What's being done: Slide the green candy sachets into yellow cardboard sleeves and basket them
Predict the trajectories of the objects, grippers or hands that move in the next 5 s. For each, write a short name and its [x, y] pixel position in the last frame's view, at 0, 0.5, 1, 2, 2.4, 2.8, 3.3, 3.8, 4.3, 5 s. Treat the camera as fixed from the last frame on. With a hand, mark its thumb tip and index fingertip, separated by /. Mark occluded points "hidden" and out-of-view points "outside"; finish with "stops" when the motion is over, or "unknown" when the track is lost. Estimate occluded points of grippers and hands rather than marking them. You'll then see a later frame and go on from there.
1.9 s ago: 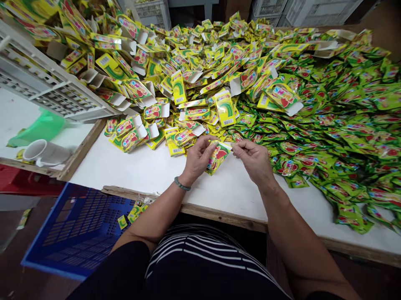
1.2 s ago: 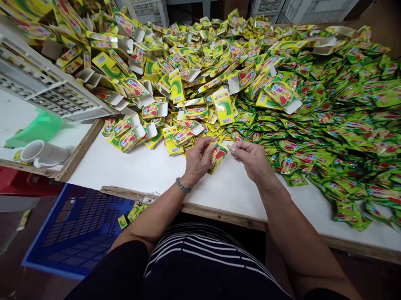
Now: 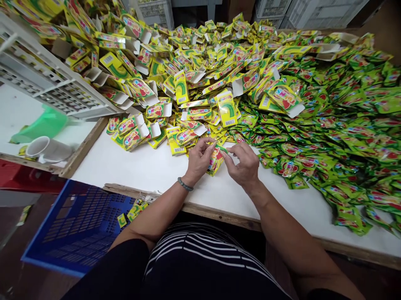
yellow cardboard sleeve: [216, 160] [213, 160] [94, 215] hidden hidden hidden hidden hidden hidden hidden
yellow cardboard sleeve: [176, 142] [176, 142] [176, 142] [176, 142] [176, 142] [176, 142] [176, 142] [201, 153] [218, 157] [219, 168]
green candy sachet: hidden hidden hidden [243, 148] [235, 152] [230, 150] [215, 159] [224, 150] [234, 145] [227, 151]
small yellow sachet: hidden hidden hidden [227, 153] [220, 148] [219, 151] [209, 160] [214, 150] hidden hidden
left hand: [217, 144]/[215, 143] [217, 143]/[216, 142] [106, 190]/[103, 192] [224, 155]/[220, 151] [223, 152]/[218, 144] [229, 152]/[219, 145] [183, 142]/[168, 142] [202, 141]/[204, 147] [227, 165]/[222, 159] [232, 175]/[225, 164]
right hand: [224, 151]/[225, 155] [219, 154]/[216, 151] [222, 147]/[221, 140] [237, 149]/[241, 150] [233, 149]/[233, 148] [226, 148]/[233, 146] [213, 160]/[213, 152] [221, 150]/[221, 143] [235, 143]/[234, 137] [228, 148]/[231, 147]

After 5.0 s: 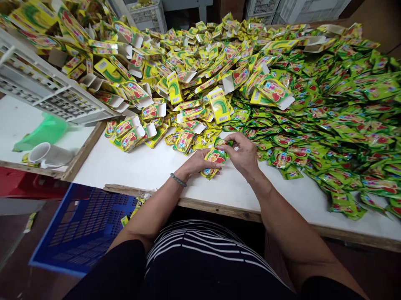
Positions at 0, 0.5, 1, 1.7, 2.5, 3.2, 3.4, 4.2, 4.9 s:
yellow cardboard sleeve: [212, 163] [210, 164] [210, 163] [207, 160] [210, 163] [206, 163] [200, 167] hidden hidden
yellow cardboard sleeve: [184, 141] [184, 141] [184, 141] [184, 141] [184, 141] [184, 141] [184, 141] [184, 140] [204, 147]
small yellow sachet: hidden hidden hidden hidden hidden hidden hidden [211, 139] [229, 138]
left hand: [225, 169]/[219, 159] [224, 167]/[218, 159] [222, 162]/[216, 159] [215, 150]/[208, 145] [217, 153]/[210, 144] [210, 146]/[205, 141] [207, 151]/[200, 142] [193, 146]/[179, 139] [208, 148]/[210, 142]
right hand: [220, 143]/[224, 143] [219, 146]/[225, 148] [219, 147]/[220, 148] [214, 148]/[215, 152] [217, 151]/[218, 150] [211, 150]/[207, 144] [204, 157]/[199, 149] [215, 137]/[210, 136] [230, 134]/[232, 134]

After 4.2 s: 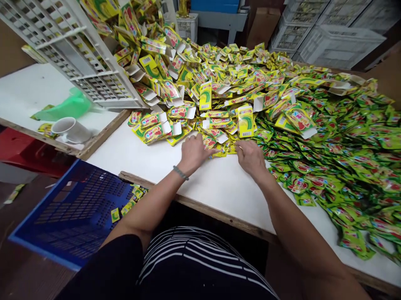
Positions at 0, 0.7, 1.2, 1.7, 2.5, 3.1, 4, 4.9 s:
yellow cardboard sleeve: [207, 143] [229, 154] [229, 167] [230, 176] [229, 165] [231, 164] [229, 164] [230, 161]
small yellow sachet: [232, 148] [252, 150] [251, 150] [251, 151] [237, 155] hidden hidden hidden
green candy sachet: hidden hidden hidden hidden hidden [261, 155] [242, 156] [241, 152]
left hand: [215, 151]/[202, 140] [235, 155]/[234, 150] [232, 165]/[230, 154] [239, 179]/[226, 167] [239, 162]/[231, 153] [239, 160]/[231, 154] [239, 161]/[233, 154] [238, 159]/[233, 150]
right hand: [238, 147]/[231, 145] [255, 146]/[255, 147] unknown

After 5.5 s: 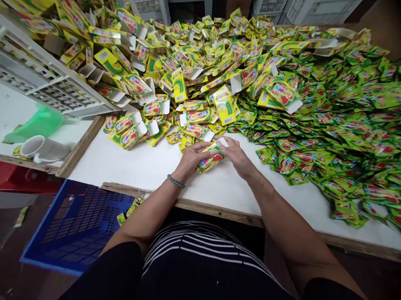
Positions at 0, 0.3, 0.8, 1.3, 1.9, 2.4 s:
yellow cardboard sleeve: [211, 158] [209, 152] [209, 155] [209, 159] [203, 158] [167, 174]
left hand: [219, 154]/[215, 145] [213, 143]/[206, 134] [217, 150]/[211, 139] [216, 148]/[206, 142] [208, 145]/[201, 142] [182, 167]/[178, 158]
right hand: [219, 147]/[211, 146] [218, 145]/[215, 141] [217, 145]/[218, 141] [215, 147]/[217, 147] [213, 154]/[209, 148] [237, 145]/[238, 150]

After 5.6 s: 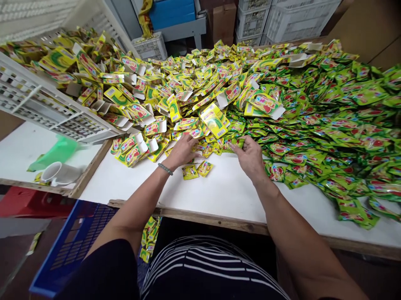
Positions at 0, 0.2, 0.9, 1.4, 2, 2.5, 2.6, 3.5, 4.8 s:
yellow cardboard sleeve: [193, 134] [190, 157] [206, 169] [209, 169] [207, 172] [211, 173] [210, 172] [199, 161] [204, 172]
green candy sachet: [236, 144] [233, 146] [223, 154] [223, 156] [223, 159] [221, 163] [220, 160] hidden hidden
left hand: [199, 155]/[198, 145] [189, 163]/[190, 151] [213, 161]/[208, 157] [218, 167]/[212, 159] [216, 166]/[212, 159] [221, 172]/[216, 162] [220, 170]/[215, 159] [206, 153]/[199, 147] [210, 160]/[203, 153]

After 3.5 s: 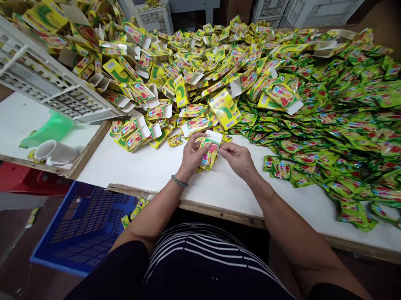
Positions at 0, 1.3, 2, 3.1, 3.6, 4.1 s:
yellow cardboard sleeve: [209, 151] [212, 163] [151, 176] hidden hidden hidden
green candy sachet: [271, 163] [271, 163] [271, 163] [275, 168] [240, 159] [229, 154]
small yellow sachet: hidden hidden hidden [214, 143] [212, 146] [217, 158]
left hand: [216, 143]/[207, 137] [219, 151]/[210, 143] [164, 166]/[160, 160] [216, 153]/[212, 148] [221, 151]/[212, 149] [221, 161]/[218, 152]
right hand: [218, 148]/[221, 151] [222, 153]/[219, 153] [227, 142]/[224, 136] [271, 167]/[264, 163] [237, 161]/[243, 154] [226, 153]/[232, 154]

